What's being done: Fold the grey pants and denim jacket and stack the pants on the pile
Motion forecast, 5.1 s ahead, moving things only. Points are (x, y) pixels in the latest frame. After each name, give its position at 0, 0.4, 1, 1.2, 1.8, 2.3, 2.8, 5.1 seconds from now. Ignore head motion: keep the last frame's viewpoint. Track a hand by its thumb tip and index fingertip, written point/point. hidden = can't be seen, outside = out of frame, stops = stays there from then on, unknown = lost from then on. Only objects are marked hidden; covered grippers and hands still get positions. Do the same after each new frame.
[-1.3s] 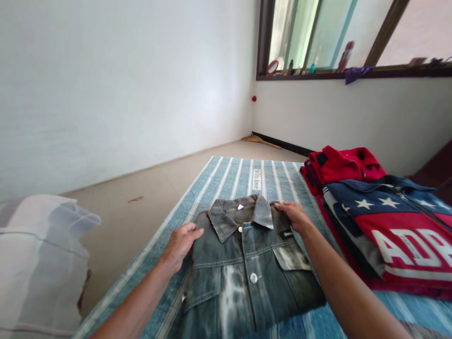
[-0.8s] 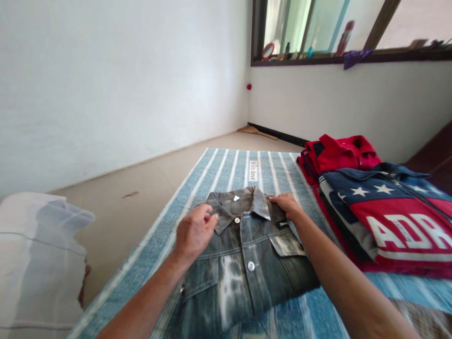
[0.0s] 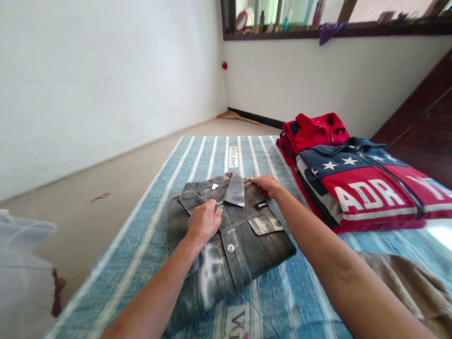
left hand: (220, 209)/(216, 211) (222, 208)/(218, 204) (222, 203)/(218, 203) (222, 203)/(219, 201) (222, 203)/(218, 204) (219, 207)/(217, 206) (215, 212)/(214, 206) unknown

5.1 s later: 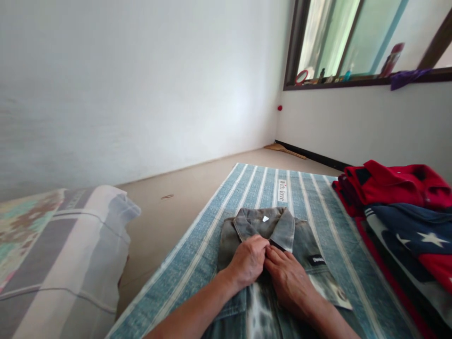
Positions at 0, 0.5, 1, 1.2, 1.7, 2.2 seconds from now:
grey denim jacket: (275, 278) (276, 289) (276, 284) (276, 285) (272, 285) (272, 283)

